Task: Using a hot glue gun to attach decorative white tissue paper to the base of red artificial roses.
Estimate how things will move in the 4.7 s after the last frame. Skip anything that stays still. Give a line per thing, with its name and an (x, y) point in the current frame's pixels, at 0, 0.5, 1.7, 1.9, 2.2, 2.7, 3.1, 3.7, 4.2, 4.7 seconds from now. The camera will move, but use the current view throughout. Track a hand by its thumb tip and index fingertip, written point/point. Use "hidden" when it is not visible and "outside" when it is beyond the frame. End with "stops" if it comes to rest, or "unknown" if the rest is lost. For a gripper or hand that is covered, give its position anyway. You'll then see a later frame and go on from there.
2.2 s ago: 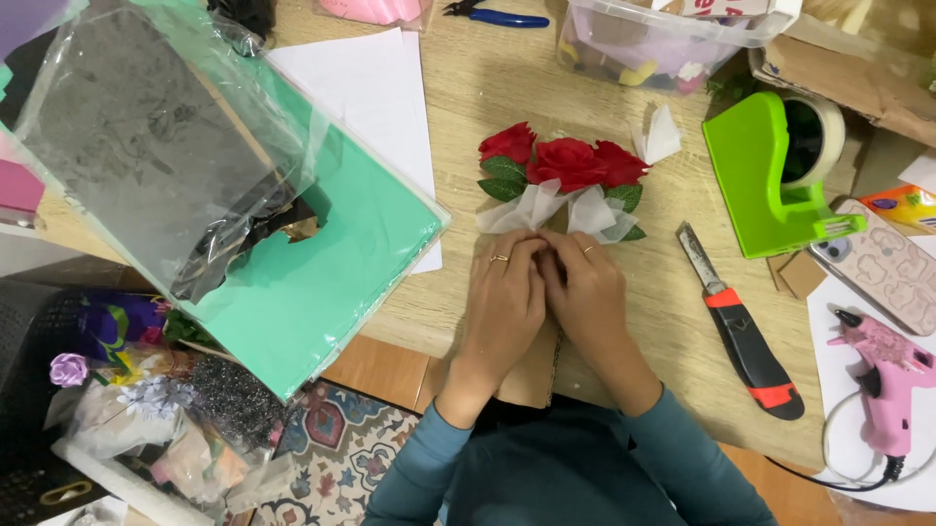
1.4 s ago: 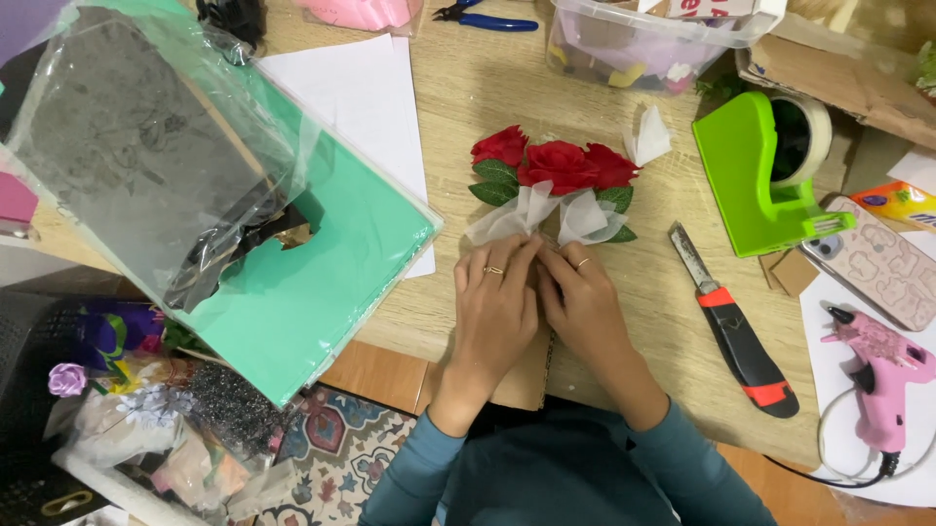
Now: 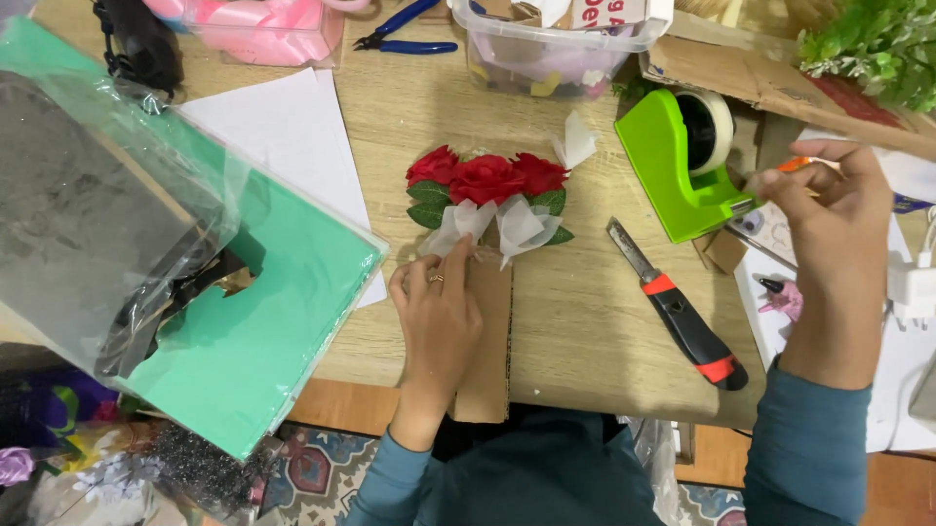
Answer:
strip of clear tape: (743, 199) (740, 222) (455, 263) (454, 262) (455, 260) hidden hidden hidden hidden hidden
left hand: (446, 288)/(466, 239) (443, 289)/(465, 239) (432, 271)/(442, 216) (436, 270)/(443, 216) (436, 266)/(446, 218) (449, 270)/(450, 220) (448, 262)/(453, 219) (445, 263)/(455, 219) (447, 265)/(459, 233) (456, 262)/(460, 234)
right hand: (763, 172)/(793, 152) (759, 232)/(762, 233) (475, 264)/(476, 264) (472, 262)/(476, 264) (477, 264)/(473, 263) (479, 261)/(471, 259) (478, 258)/(472, 259) (487, 259)/(479, 258) (493, 254)/(491, 261) (497, 265)/(490, 269)

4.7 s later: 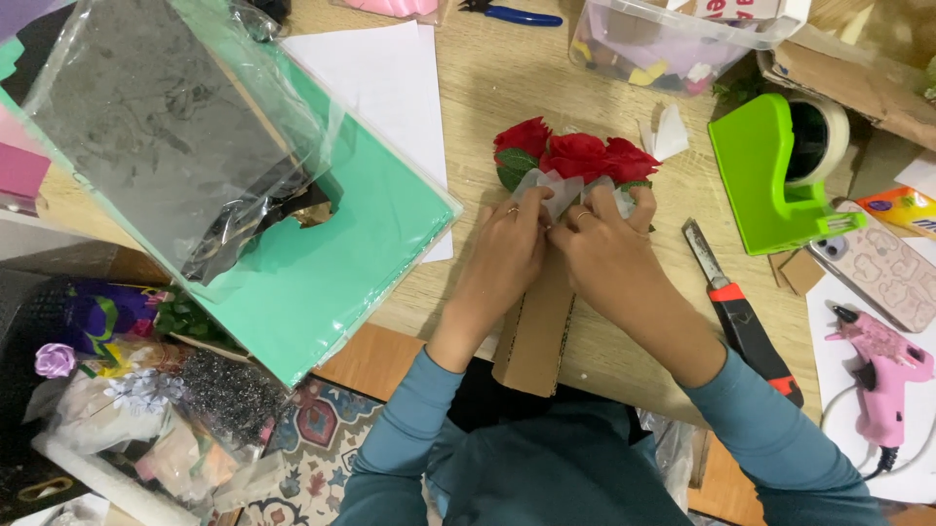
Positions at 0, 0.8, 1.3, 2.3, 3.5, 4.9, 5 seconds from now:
red rose bouquet on cardboard strip: (562, 218) (562, 218) (562, 218) (562, 218) (560, 218) (597, 207) (609, 206)
left hand: (539, 228)/(550, 201) (544, 226)/(552, 233) (547, 228)/(558, 240) (544, 229)/(557, 240) (538, 230)/(558, 198) (560, 222)/(508, 183) (568, 223)/(515, 184)
right hand: (574, 240)/(564, 245) (576, 284)/(563, 254) (593, 295)/(568, 249) (590, 299)/(587, 246) (550, 281)/(585, 237) (595, 287)/(621, 245) (601, 287)/(627, 241)

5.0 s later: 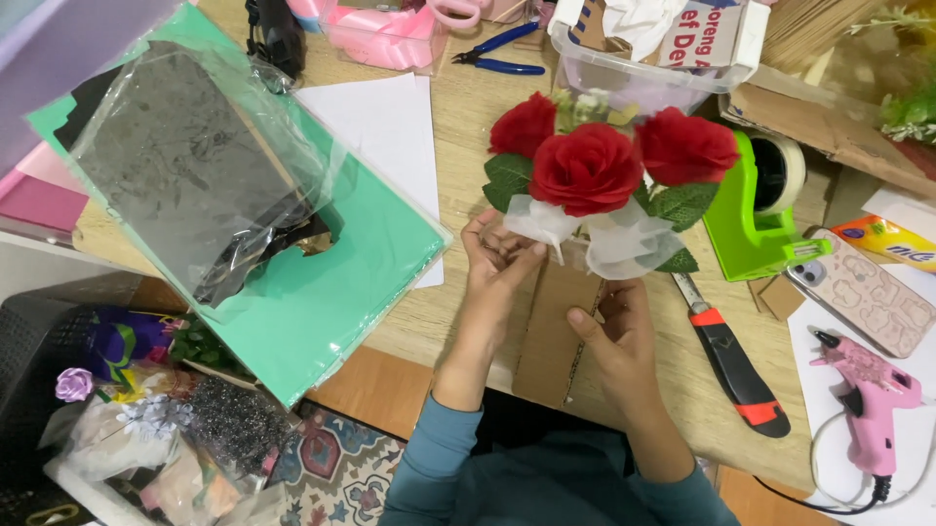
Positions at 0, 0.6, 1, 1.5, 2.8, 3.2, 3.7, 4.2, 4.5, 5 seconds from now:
red rose bouquet on cardboard strip: (579, 234) (544, 236) (534, 239) stops
folded white tissue paper piece: (640, 169) (640, 169) (640, 169) (641, 167) (560, 252) (538, 240) (537, 225) (534, 222) stops
left hand: (542, 249)/(495, 215) (482, 273)/(483, 255) (456, 296)/(445, 265) (460, 293)/(469, 275) (535, 266)/(535, 267) (520, 259)/(518, 265) (510, 267)/(498, 250) (556, 284)/(558, 255) (551, 282)/(555, 248) (543, 279)/(534, 241)
right hand: (574, 309)/(600, 266) (578, 289)/(588, 267) (621, 250)/(614, 217) (618, 242)/(629, 198) (579, 270)/(579, 255) (583, 260)/(589, 256) (547, 259)/(553, 268) stops

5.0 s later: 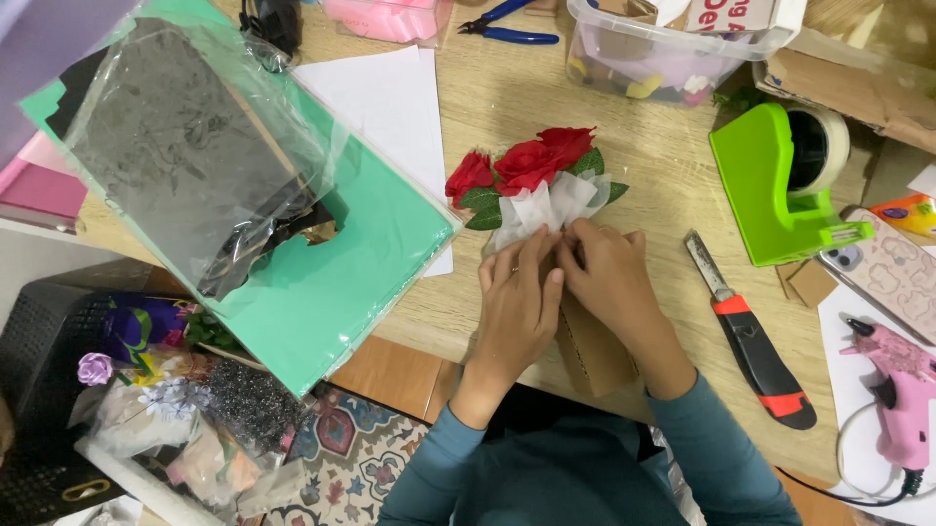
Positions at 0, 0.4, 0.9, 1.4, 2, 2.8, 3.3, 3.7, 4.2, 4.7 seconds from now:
strip of clear tape: hidden hidden hidden (864, 226) (838, 254) (572, 242) hidden hidden hidden hidden
left hand: (559, 271)/(548, 229) (561, 277)/(555, 237) (561, 275)/(562, 241) (558, 275)/(559, 238) (555, 268)/(558, 238) (545, 220)/(550, 222) (550, 202)/(546, 211) (545, 207)/(545, 212) (546, 243)/(549, 226) (550, 239)/(559, 221)
right hand: (561, 248)/(564, 254) (686, 256)/(683, 249) (836, 203)/(848, 190) (888, 225)/(930, 211) (848, 257)/(858, 266) (593, 254)/(589, 249) (555, 238)/(572, 237) (555, 242)/(566, 230) (564, 237)/(586, 222) (578, 231)/(588, 220)

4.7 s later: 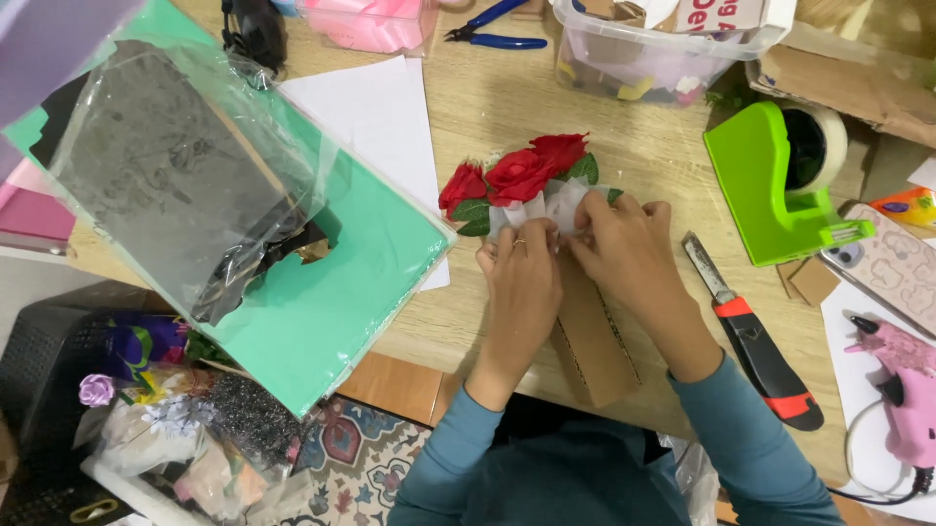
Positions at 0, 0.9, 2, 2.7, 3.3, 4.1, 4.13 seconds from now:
red rose bouquet on cardboard strip: (543, 235) (543, 235) (568, 231) (660, 211) (691, 245) (683, 243) (680, 240)
folded white tissue paper piece: (534, 210) (532, 219) (560, 210) (669, 212) (683, 256) (672, 256) (669, 254)
left hand: (543, 249)/(551, 231) (565, 278)/(567, 247) (580, 299)/(546, 260) (604, 296)/(599, 235) (630, 266)/(629, 256) (624, 261)/(616, 247) (626, 260)/(616, 245)
right hand: (572, 238)/(581, 227) (567, 242)/(592, 208) (606, 250)/(646, 219) (672, 267)/(622, 229) (629, 281)/(635, 229) (624, 294)/(647, 231) (623, 293)/(646, 229)

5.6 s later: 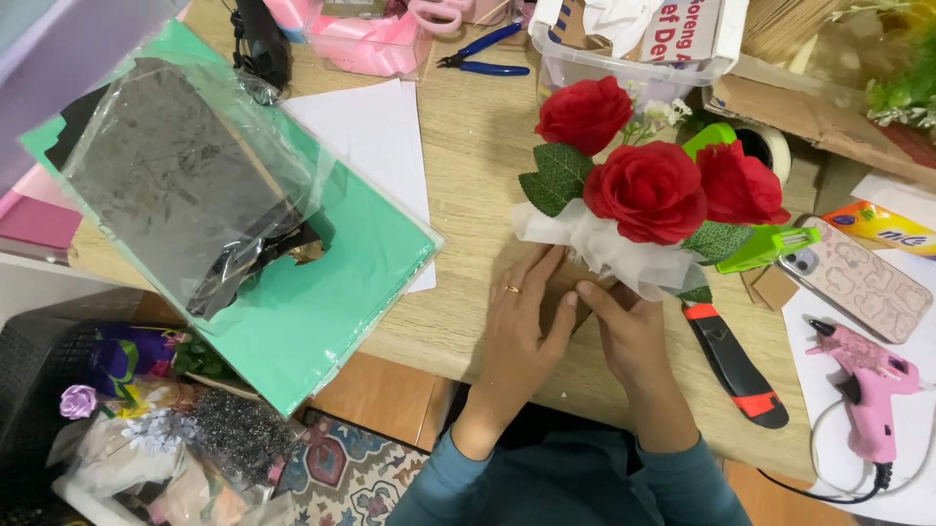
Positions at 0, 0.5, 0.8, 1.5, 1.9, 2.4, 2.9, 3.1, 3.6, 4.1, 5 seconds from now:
red rose bouquet on cardboard strip: (617, 241) (618, 238) (533, 229) (521, 256) (523, 250) stops
folded white tissue paper piece: (604, 244) (612, 242) (532, 220) (531, 238) (534, 230) (535, 238) stops
strip of clear tape: hidden hidden hidden hidden hidden hidden hidden hidden hidden (797, 348) (531, 285)
left hand: (575, 293)/(562, 246) (605, 319)/(564, 245) (529, 305)/(500, 230) (510, 298)/(492, 248) (580, 290)/(577, 245) (823, 265)/(758, 299) (796, 257)/(760, 292) (793, 258)/(760, 292) (751, 270)/(758, 290) (758, 299)/(721, 331) (487, 240)/(481, 265)
right hand: (578, 282)/(606, 226) (601, 279)/(611, 239) (691, 277)/(686, 247) (809, 197)/(842, 159) outside (887, 373)/(871, 356) (877, 369)/(867, 353) (874, 372)/(862, 354) (861, 375)/(848, 359) (825, 401)/(813, 384) (549, 309)/(552, 299)

